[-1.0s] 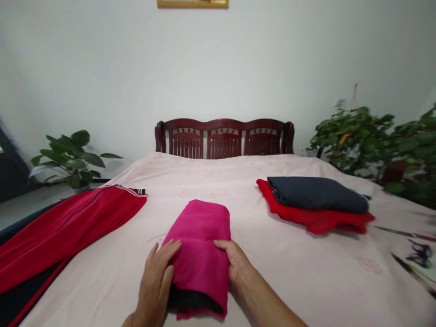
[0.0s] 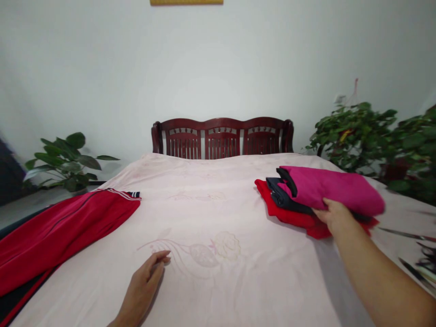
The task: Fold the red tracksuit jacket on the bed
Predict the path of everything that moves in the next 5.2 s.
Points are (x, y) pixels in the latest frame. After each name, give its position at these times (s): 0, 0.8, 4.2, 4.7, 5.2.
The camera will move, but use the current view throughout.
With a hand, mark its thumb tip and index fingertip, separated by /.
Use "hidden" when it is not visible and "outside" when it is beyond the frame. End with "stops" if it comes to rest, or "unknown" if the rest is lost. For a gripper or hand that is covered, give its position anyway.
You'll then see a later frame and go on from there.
red, navy and white tracksuit jacket: (58, 234) (58, 234) (161, 198) (194, 174) (206, 275)
left hand: (163, 263)/(167, 255) (163, 271)/(173, 264) (138, 155)/(164, 153) (128, 160)/(160, 155) (125, 246)/(133, 237)
right hand: (323, 195)/(317, 189) (248, 247)/(244, 236) unknown

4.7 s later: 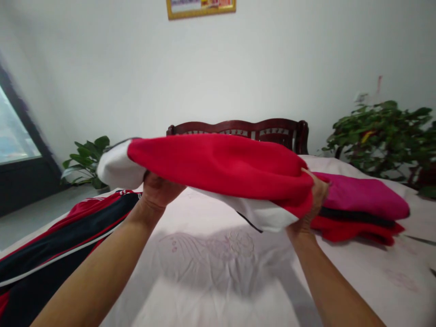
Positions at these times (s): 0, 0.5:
red, navy and white tracksuit jacket: (218, 173) (229, 258)
left hand: (161, 161)/(185, 156) (152, 235)/(157, 229)
right hand: (293, 184)/(291, 168) (296, 261)/(284, 249)

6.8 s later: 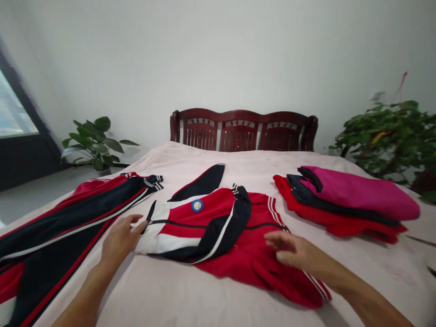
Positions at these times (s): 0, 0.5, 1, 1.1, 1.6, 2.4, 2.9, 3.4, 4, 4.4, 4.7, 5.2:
red, navy and white tracksuit jacket: (225, 234) (229, 241) (229, 241) (229, 241) (227, 238) (231, 241) (233, 242) (235, 244) (228, 235) stops
left hand: (147, 221)/(143, 219) (178, 274)/(193, 268) (188, 198)/(179, 196) (187, 199)/(179, 198) (179, 196)/(175, 191) (172, 242)/(180, 232) (150, 256)/(156, 261) (170, 282)/(183, 256) (175, 247)/(176, 237) (162, 255)/(169, 247) (166, 256)/(170, 239) (155, 246)/(157, 246)

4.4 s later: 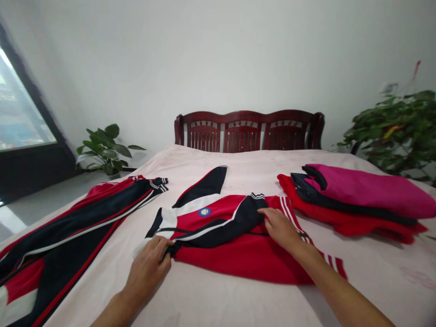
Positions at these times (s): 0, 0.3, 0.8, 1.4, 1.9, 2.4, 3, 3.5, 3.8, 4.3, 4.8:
left hand: (166, 253)/(173, 245) (170, 254)/(174, 238) (160, 244)/(162, 244) (155, 246)/(158, 249) (160, 261)/(165, 254) (187, 244)/(188, 247) (177, 249)/(178, 251) (240, 250)/(242, 232) (242, 254)/(242, 234) stops
right hand: (270, 219)/(257, 212) (247, 215)/(236, 210) (276, 200)/(273, 202) (327, 245)/(318, 246) (321, 262)/(311, 247) (300, 251)/(300, 244) (299, 256)/(300, 250) (274, 218)/(273, 223) (243, 198)/(243, 195) (241, 192)/(240, 194) (257, 213)/(263, 204)

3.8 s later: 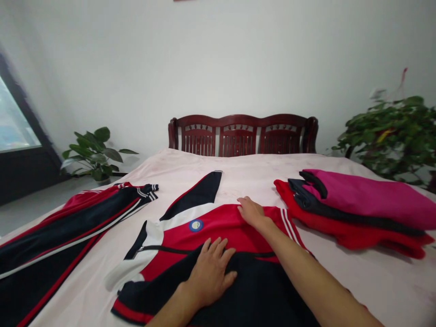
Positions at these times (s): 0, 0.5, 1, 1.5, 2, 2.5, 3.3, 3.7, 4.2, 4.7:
left hand: (238, 276)/(237, 250) (235, 277)/(238, 250) (236, 276)/(237, 250) (237, 269)/(234, 246) (195, 275)/(199, 248) (176, 260)/(183, 248) (112, 306)/(134, 287) (132, 287)/(138, 281) (121, 294)/(139, 282) (152, 281)/(151, 263)
right hand: (239, 207)/(238, 203) (236, 200)/(235, 202) (254, 223)/(260, 213) (239, 251)/(239, 232) (243, 270)/(245, 248) (271, 263)/(274, 247) (271, 263)/(272, 248) (219, 297)/(213, 277) (202, 325)/(193, 291) outside/(219, 297)

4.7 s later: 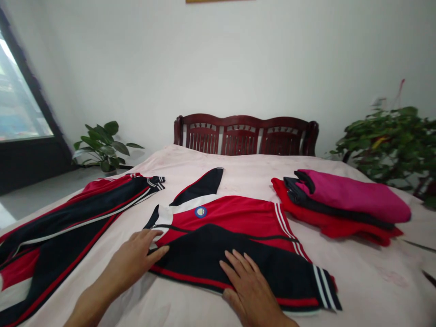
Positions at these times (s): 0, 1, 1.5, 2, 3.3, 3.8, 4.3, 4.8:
left hand: (165, 247)/(163, 236) (186, 234)/(188, 232) (186, 234)/(188, 233) (185, 234)/(187, 232) (213, 207)/(214, 199) (213, 207)/(214, 199) (201, 201)/(206, 201) (210, 203)/(213, 191)
right hand: (225, 293)/(218, 265) (264, 253)/(265, 241) (265, 252)/(265, 241) (265, 253)/(265, 241) (223, 221)/(220, 219) (255, 217)/(254, 207) (256, 196)/(257, 195) (248, 204)/(247, 201)

